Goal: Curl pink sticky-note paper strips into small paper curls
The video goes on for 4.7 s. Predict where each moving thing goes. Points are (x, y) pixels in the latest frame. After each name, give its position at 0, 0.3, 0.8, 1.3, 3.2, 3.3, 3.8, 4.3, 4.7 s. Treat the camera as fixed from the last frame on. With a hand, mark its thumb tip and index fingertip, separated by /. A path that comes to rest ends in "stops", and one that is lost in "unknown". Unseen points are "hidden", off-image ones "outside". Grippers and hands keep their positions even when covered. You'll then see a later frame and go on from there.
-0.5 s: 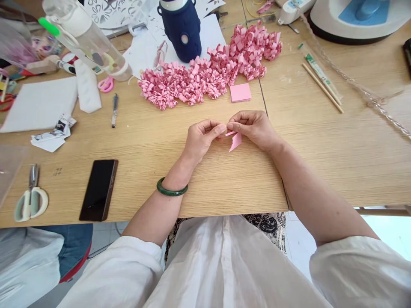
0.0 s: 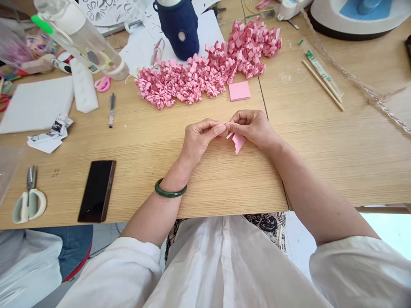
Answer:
pink sticky note cut into strips: (238, 141) (233, 141) (232, 141) (230, 140) (229, 137) (226, 136) (224, 135) (223, 136) (226, 138)
left hand: (227, 125)/(226, 129) (224, 121)/(222, 129) (222, 118)/(221, 124) (221, 123)/(219, 126) (225, 122)/(222, 126) (224, 121)/(221, 125) (223, 120)/(217, 125) (226, 123)/(217, 128) (225, 120)/(217, 129)
right hand: (221, 125)/(230, 129) (221, 125)/(225, 130) (219, 123)/(226, 127) (217, 125)/(225, 126) (226, 116)/(227, 129) (226, 116)/(227, 128) (223, 125)/(225, 128) stops

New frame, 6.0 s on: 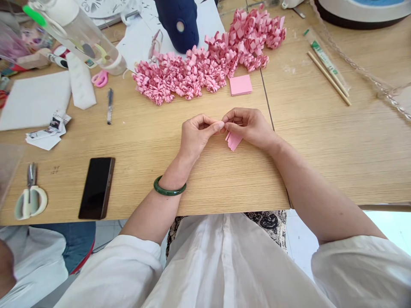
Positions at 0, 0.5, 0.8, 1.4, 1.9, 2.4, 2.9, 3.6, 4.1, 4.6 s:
left hand: (227, 120)/(218, 127) (227, 119)/(217, 126) (215, 106)/(219, 120) (220, 122)/(222, 126) (221, 121)/(221, 127) (216, 124)/(221, 125) (216, 126)/(220, 128) (219, 122)/(224, 123) stops

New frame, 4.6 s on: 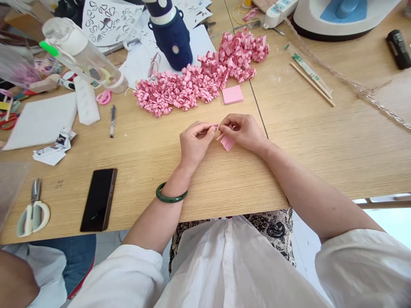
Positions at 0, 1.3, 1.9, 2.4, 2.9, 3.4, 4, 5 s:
pink sticky note cut into strips: (227, 141) (226, 139) (225, 141) (224, 138) (226, 134) (227, 137) (223, 136) (220, 132)

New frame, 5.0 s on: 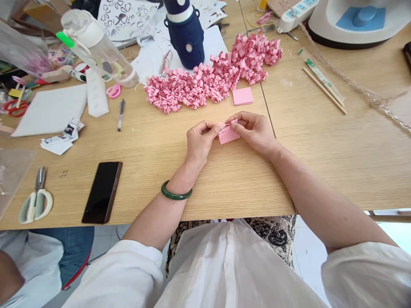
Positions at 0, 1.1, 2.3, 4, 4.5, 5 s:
pink sticky note cut into strips: (229, 133) (231, 137) (237, 140) (235, 143) stops
white and pale green scissors: (37, 197) (37, 197) (119, 145) hidden hidden hidden
left hand: (227, 123)/(220, 128) (229, 128)/(227, 131) (229, 131)/(227, 135) stops
right hand: (226, 125)/(226, 125) (228, 128)/(228, 126) (104, 155)/(113, 149) unknown

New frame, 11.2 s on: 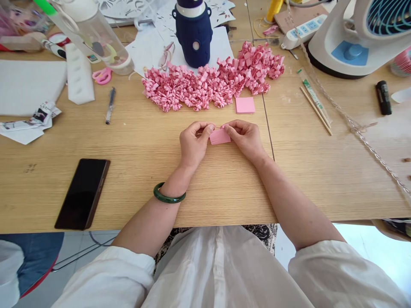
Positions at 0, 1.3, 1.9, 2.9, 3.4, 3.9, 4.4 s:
left hand: (213, 124)/(214, 127) (215, 126)/(218, 127) (217, 127)/(220, 128) (215, 128)/(218, 128) (219, 127)/(216, 130) (223, 129)/(217, 133) (223, 132)/(215, 135)
right hand: (221, 126)/(222, 131) (220, 125)/(223, 131) (217, 131)/(221, 132) (225, 124)/(232, 138) (225, 125)/(227, 137) (225, 126)/(225, 137) (224, 130)/(220, 135)

